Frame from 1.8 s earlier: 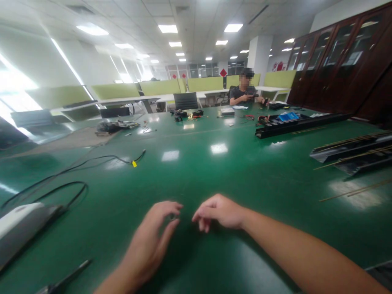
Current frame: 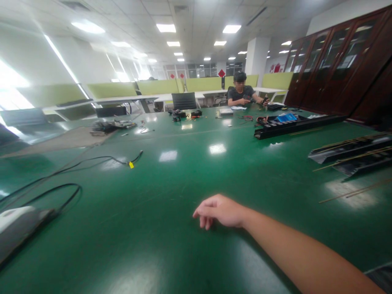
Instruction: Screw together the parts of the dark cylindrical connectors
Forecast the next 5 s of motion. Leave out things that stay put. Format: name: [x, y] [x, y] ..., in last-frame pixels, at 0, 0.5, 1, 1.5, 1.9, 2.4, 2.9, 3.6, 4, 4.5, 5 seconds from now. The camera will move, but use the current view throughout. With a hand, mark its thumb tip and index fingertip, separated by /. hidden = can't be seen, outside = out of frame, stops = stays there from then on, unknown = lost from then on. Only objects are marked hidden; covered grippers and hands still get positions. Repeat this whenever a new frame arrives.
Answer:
dark cylindrical connector with silver collar: hidden hidden [135, 212] [191, 202] [193, 207] [195, 213] [195, 215] [195, 215] [194, 214] stops
right hand: [195, 211]/[195, 220] [195, 216]/[195, 222] [199, 209]/[196, 209] [209, 212]/[201, 193] [206, 215]/[200, 205] [205, 217]/[201, 214] [205, 218]/[201, 218] [205, 218]/[202, 217] stops

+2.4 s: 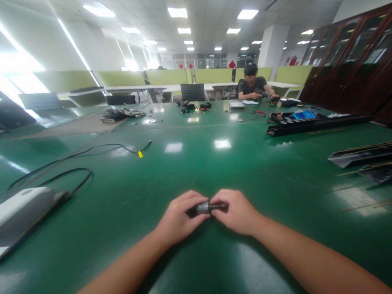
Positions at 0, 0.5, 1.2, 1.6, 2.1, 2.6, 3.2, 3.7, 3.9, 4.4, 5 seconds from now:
dark cylindrical connector with silver collar: [207, 208] [206, 210] [206, 210] [205, 210] [205, 209] [203, 208] [202, 206] [201, 205] [201, 205] [198, 203] [197, 201]
left hand: [207, 213]/[210, 203] [208, 215]/[210, 205] [206, 215]/[209, 205] [206, 214]/[209, 204] [205, 214]/[208, 204] [203, 213]/[206, 202] [202, 211]/[205, 201] [201, 210]/[203, 200] [201, 209]/[203, 199] [199, 207]/[201, 198] [198, 206]/[200, 197]

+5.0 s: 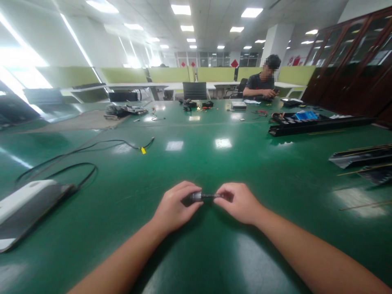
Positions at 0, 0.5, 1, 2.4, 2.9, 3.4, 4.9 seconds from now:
dark cylindrical connector with silver collar: [200, 196] [200, 195] [200, 195] [146, 193] [112, 217] [35, 270] [35, 270]
left hand: [200, 201]/[202, 193] [200, 200]/[202, 192] [199, 200]/[202, 191] [153, 199]/[151, 189] unknown
right hand: [216, 200]/[216, 200] [217, 200]/[217, 200] [217, 199]/[217, 199] [221, 186]/[222, 194] [218, 190]/[219, 197] [212, 222]/[207, 213] [213, 239]/[202, 226]

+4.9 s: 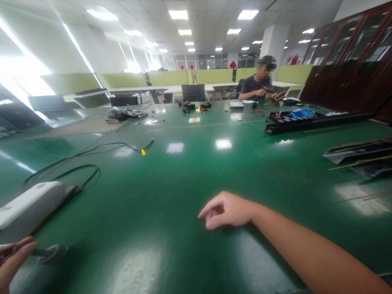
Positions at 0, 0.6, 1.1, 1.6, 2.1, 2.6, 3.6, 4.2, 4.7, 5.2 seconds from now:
dark cylindrical connector with silver collar: [49, 253] [114, 216] [140, 201] [196, 197] [200, 203] stops
right hand: [207, 232]/[198, 220] [207, 234]/[197, 221] [205, 216]/[201, 206] [212, 205]/[206, 190] [210, 208]/[206, 200] [210, 210]/[205, 203] [209, 208]/[206, 207] stops

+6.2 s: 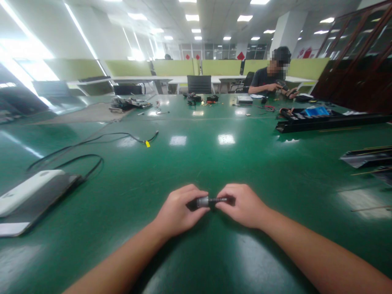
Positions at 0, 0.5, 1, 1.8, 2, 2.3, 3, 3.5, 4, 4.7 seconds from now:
dark cylindrical connector with silver collar: [207, 202] [206, 201] [205, 200] [204, 199] [203, 199] [203, 199] [203, 197] stops
left hand: [207, 207]/[209, 197] [205, 206]/[208, 197] [205, 206]/[207, 196] [203, 205]/[206, 195] [203, 205]/[206, 194] [202, 205]/[206, 194] [201, 203]/[205, 193] stops

